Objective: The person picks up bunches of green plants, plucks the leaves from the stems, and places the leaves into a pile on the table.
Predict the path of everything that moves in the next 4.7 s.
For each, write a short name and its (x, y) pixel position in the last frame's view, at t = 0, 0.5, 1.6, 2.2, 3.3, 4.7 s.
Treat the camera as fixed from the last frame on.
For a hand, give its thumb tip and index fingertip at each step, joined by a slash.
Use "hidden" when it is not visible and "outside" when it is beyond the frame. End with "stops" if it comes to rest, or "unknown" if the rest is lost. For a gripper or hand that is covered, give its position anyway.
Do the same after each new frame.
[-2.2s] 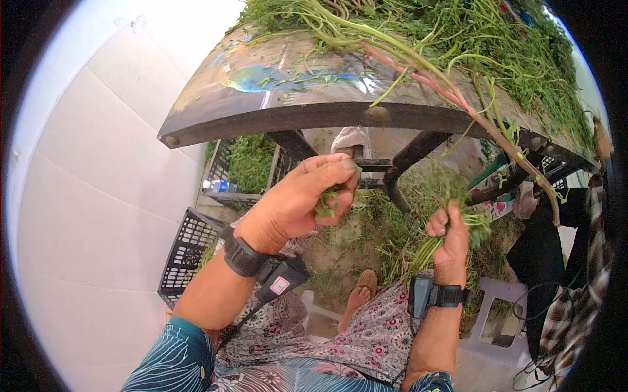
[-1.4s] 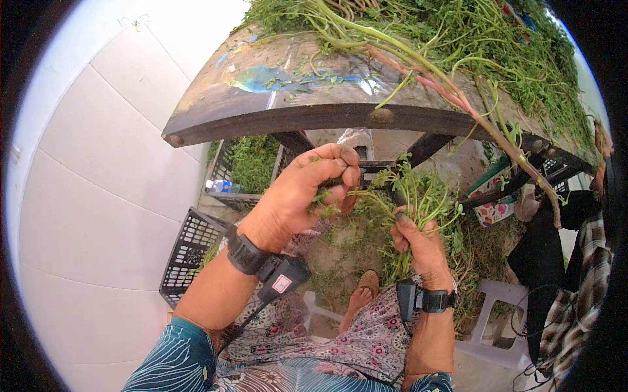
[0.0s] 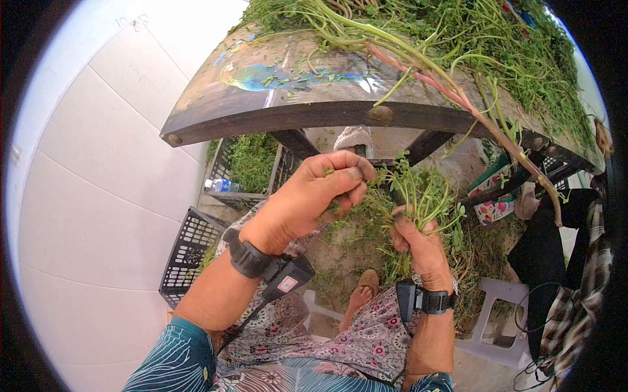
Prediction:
handful of plucked green leaves: (332, 203) (334, 202) (337, 210) (336, 210) (345, 214) (346, 219)
left hand: (360, 170)/(371, 177) (364, 176)/(373, 182) (373, 189)/(378, 199) (371, 191)/(377, 199) (373, 212)/(382, 206) (382, 210)/(395, 199)
right hand: (399, 218)/(393, 219) (398, 215)/(394, 218) (428, 220)/(416, 214) (423, 208)/(412, 207) (405, 224)/(395, 222) (423, 205)/(411, 204)

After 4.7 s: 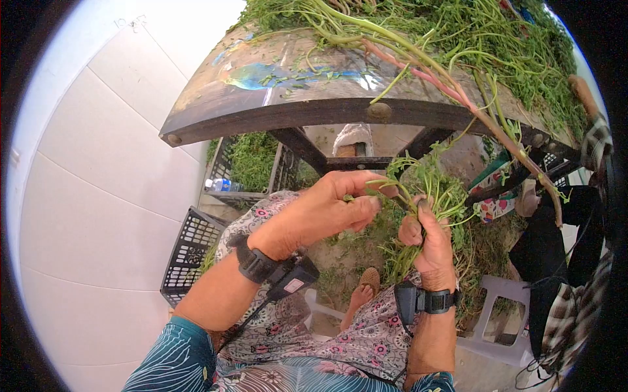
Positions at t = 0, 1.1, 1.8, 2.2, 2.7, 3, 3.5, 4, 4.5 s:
left hand: (383, 206)/(397, 195) (383, 203)/(388, 211) (382, 200)/(386, 210) (382, 198)/(385, 208) (382, 199)/(382, 209) (382, 199)/(385, 208) (380, 200)/(383, 207) (375, 185)/(383, 205) (373, 207)/(380, 205)
right hand: (425, 201)/(413, 200) (417, 204)/(408, 205) (415, 205)/(405, 206) (414, 203)/(407, 207) (412, 205)/(406, 206) (412, 205)/(404, 205) (424, 205)/(412, 201) (418, 203)/(408, 199) (423, 198)/(418, 201)

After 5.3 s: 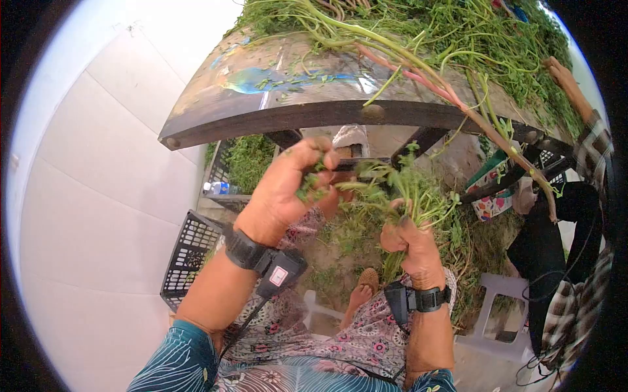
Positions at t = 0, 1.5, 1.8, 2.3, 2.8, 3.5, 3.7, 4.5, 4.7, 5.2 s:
bunch of leafy green stems: (412, 206) (432, 205) (434, 207) (421, 213) stops
handful of plucked green leaves: (311, 186) (339, 217) (360, 220) (362, 224) (364, 226) (370, 237) (370, 235) (372, 230) (369, 228) (350, 227)
left hand: (321, 152)/(326, 145) (369, 186)/(376, 190) (389, 230)/(395, 216) (388, 237)/(386, 239) (392, 224)/(391, 219) (390, 241)/(386, 232) (388, 237)/(386, 230) (390, 222)/(390, 222) (389, 216)/(386, 221) (377, 184)/(383, 207)
right hand: (400, 212)/(391, 209) (429, 222)/(420, 209) (422, 231)/(415, 214) (398, 223)/(395, 210) (406, 210)/(405, 208) stops

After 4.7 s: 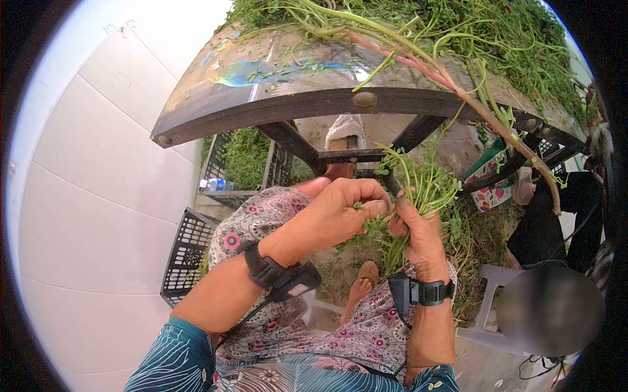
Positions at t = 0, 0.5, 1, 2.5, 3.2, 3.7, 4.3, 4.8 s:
bunch of leafy green stems: (420, 201) (419, 200) (421, 200) (421, 201) (408, 205) (420, 202) (425, 215) (413, 222)
handful of plucked green leaves: (365, 220) (344, 220) (350, 217) (342, 223) (361, 216) (370, 216) (354, 215) (217, 194)
left hand: (385, 208)/(383, 213) (371, 174)/(379, 198) (383, 201)/(378, 210) (378, 183)/(373, 203) (385, 210)/(384, 205) (391, 224)/(388, 214) (377, 185)/(382, 186) (220, 166)/(224, 168)
right hand: (401, 199)/(399, 198) (401, 196)/(400, 196) (404, 195)/(403, 193) (403, 205)/(398, 195) (389, 212)/(382, 201) (401, 202)/(399, 195) (432, 188)/(428, 194) (427, 186)/(424, 194)

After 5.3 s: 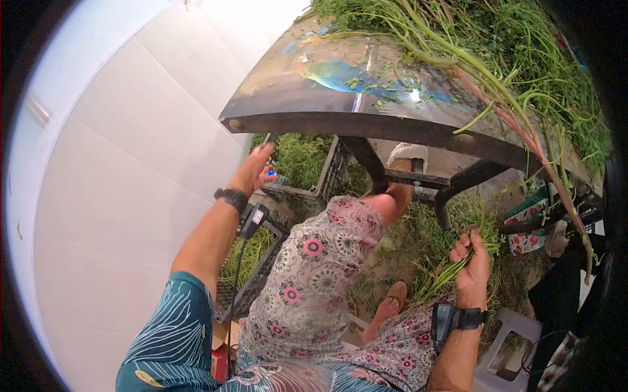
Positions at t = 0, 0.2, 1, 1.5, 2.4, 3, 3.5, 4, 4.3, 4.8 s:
bunch of leafy green stems: (461, 257) (461, 255) (472, 260) (462, 245) (483, 250) (470, 246) (478, 243) (467, 246) (484, 248) (477, 244)
left hand: (270, 148)/(268, 147) (283, 179)/(289, 181) (452, 265)/(458, 257) (418, 214)/(431, 220) (440, 253)/(446, 241) (421, 222)/(432, 219) (414, 219)/(421, 221) (432, 253)/(432, 249) (432, 258)/(435, 254) (431, 254)/(437, 254)
right hand: (476, 228)/(472, 232) (472, 227)/(467, 230) (447, 267)/(439, 250) (446, 244)/(438, 226) (479, 235)/(472, 232) (445, 244)/(436, 233) (459, 247)/(453, 240) (444, 249)/(440, 245) (472, 235)/(467, 232) (457, 246)/(451, 243)

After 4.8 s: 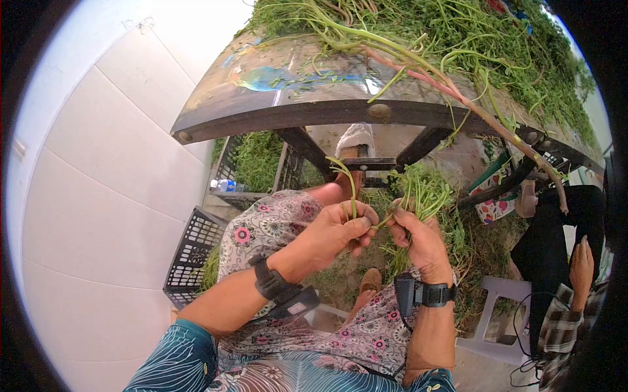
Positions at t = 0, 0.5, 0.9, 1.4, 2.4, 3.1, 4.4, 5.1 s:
bunch of leafy green stems: (419, 207) (396, 212) (428, 223) (421, 209) (374, 205) (408, 206) (445, 213) (421, 203)
small sprig of green stems: (353, 201) (349, 201) (344, 199) (340, 199) (325, 195) (351, 182) (362, 203) (369, 207)
left hand: (368, 222)/(376, 221) (370, 217)/(374, 219) (363, 211)/(370, 211) (367, 210)/(368, 212) (351, 195)/(359, 189) (349, 193)/(355, 188) (363, 228)/(372, 218) (365, 227)/(376, 209)
right hand: (397, 212)/(392, 211) (368, 226)/(364, 219) (431, 193)/(419, 192) (410, 195)/(404, 192) (340, 227)/(345, 203) (394, 205)/(390, 202) (435, 199)/(432, 198) (419, 196)/(411, 208)

